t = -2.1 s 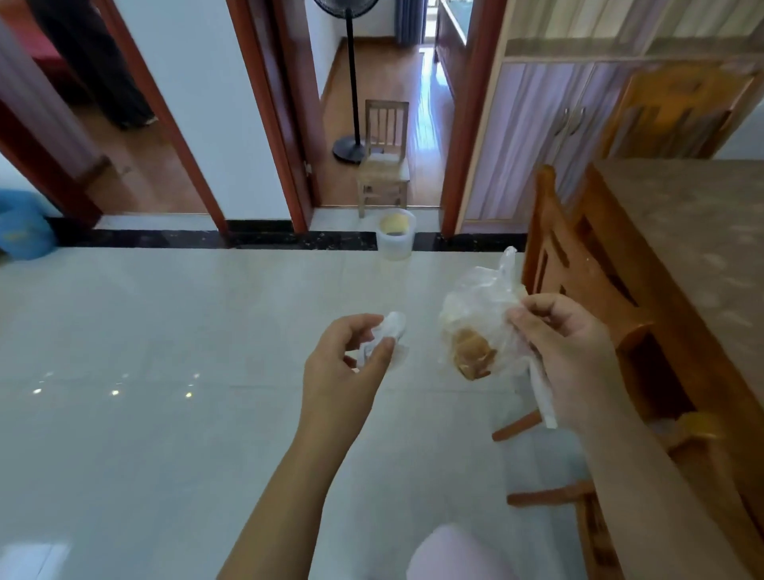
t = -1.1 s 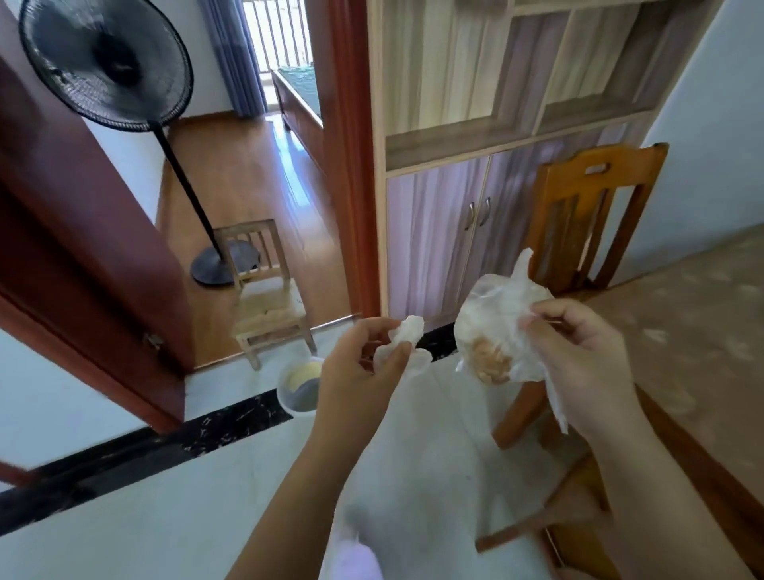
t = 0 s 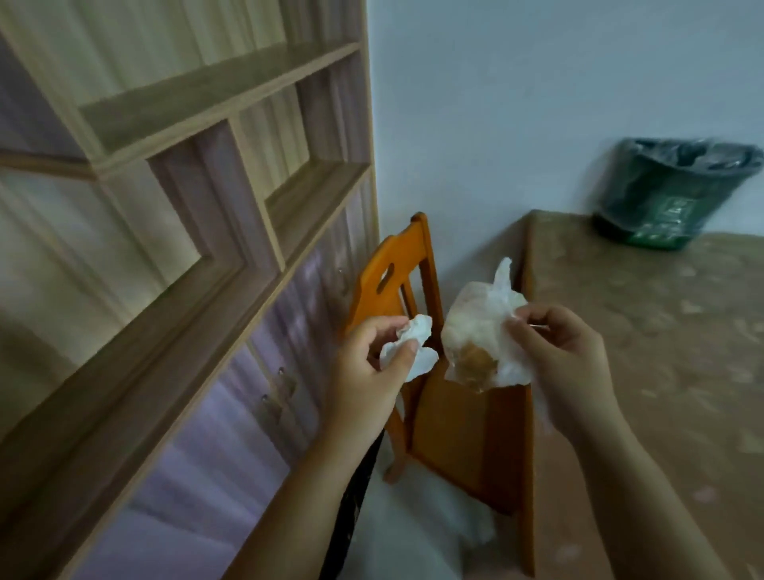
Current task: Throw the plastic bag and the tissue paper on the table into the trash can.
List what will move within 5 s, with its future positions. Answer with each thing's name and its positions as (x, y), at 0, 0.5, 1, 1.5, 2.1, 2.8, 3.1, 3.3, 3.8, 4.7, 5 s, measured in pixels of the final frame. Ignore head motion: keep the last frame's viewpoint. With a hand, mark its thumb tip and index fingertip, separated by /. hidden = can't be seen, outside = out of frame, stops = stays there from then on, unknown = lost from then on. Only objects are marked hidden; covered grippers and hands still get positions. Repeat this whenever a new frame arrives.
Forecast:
translucent plastic bag with food scraps: (483, 336) (553, 237) (618, 205) (689, 152) (701, 135) (697, 144) stops
larger crumpled white tissue: (412, 346) (496, 204) (573, 166) (640, 129) (654, 120) (683, 118) (673, 136) (658, 144) (652, 151) stops
left hand: (420, 337)/(417, 319) (501, 206)/(503, 188) (578, 168)/(583, 153) (644, 130)/(648, 119) (654, 118)/(657, 110) (689, 121)/(688, 114) (671, 133)/(671, 130) (656, 142)/(654, 140) (639, 144)/(642, 137) (592, 179)/(593, 176) (615, 205)/(620, 201)
right hand: (506, 317)/(507, 324) (570, 218)/(566, 216) (635, 185)/(631, 183) (715, 131)/(710, 129) (726, 117)/(725, 118) (717, 158)/(723, 153) (711, 163)/(717, 158) (705, 163)/(709, 158) (685, 156)/(695, 151) (619, 201)/(636, 193) (644, 227)/(669, 216)

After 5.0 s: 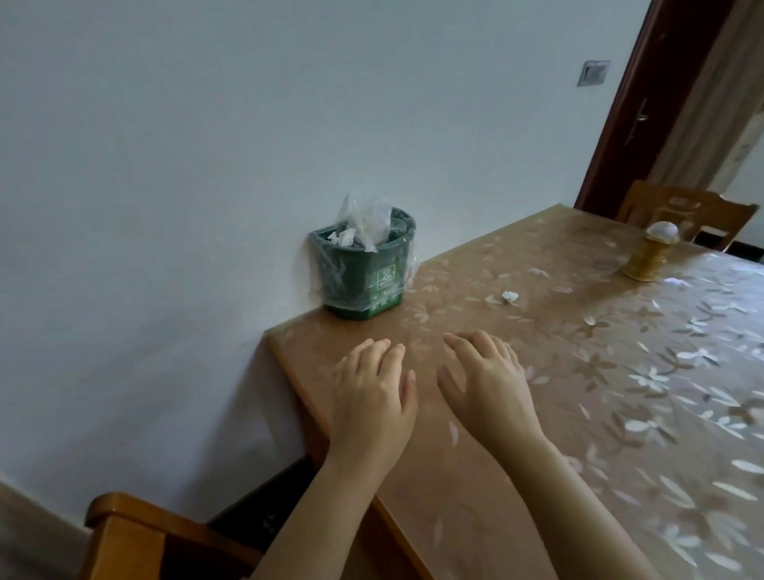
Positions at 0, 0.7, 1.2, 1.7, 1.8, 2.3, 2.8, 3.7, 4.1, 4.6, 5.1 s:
small white tissue wad: (510, 297) (510, 297) (510, 297) (510, 297) (510, 297) (510, 297) (506, 295) (495, 299) (450, 277) (395, 226) (374, 238)
left hand: (407, 371)/(398, 350) (645, 439)/(611, 412) (656, 412)/(617, 391) (539, 360)/(522, 347) (526, 352)/(511, 339) (496, 337)/(476, 325) (492, 339)/(471, 337) (486, 334)/(469, 329) (435, 307)/(420, 309) (382, 278)/(368, 274) (382, 264)/(367, 259)
right hand: (441, 369)/(449, 342) (708, 447)/(706, 415) (699, 404)/(698, 375) (581, 350)/(579, 333) (562, 340)/(560, 326) (519, 319)/(518, 309) (505, 303)/(508, 287) (497, 299)/(497, 297) (454, 278)/(454, 274) (398, 226)/(396, 223) (380, 236)/(378, 232)

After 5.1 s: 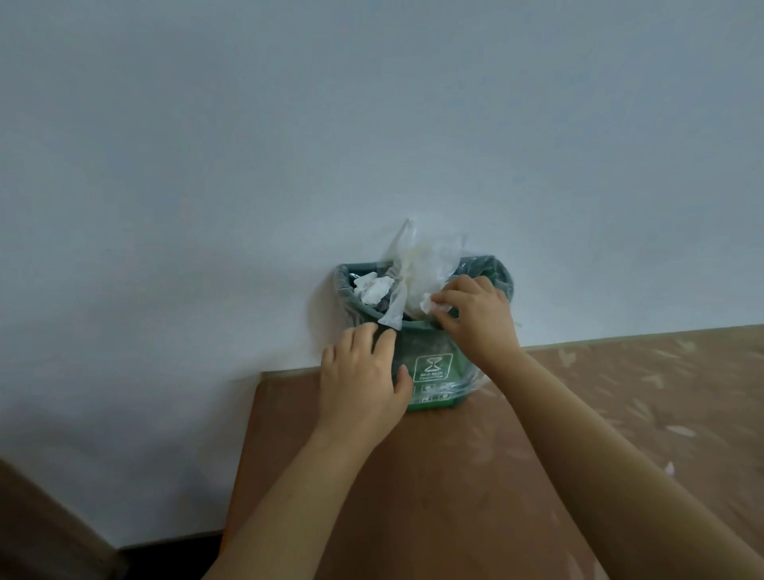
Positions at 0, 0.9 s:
left hand: (400, 366)/(387, 344) (408, 405)/(398, 362)
right hand: (434, 307)/(435, 297) (463, 369)/(459, 349)

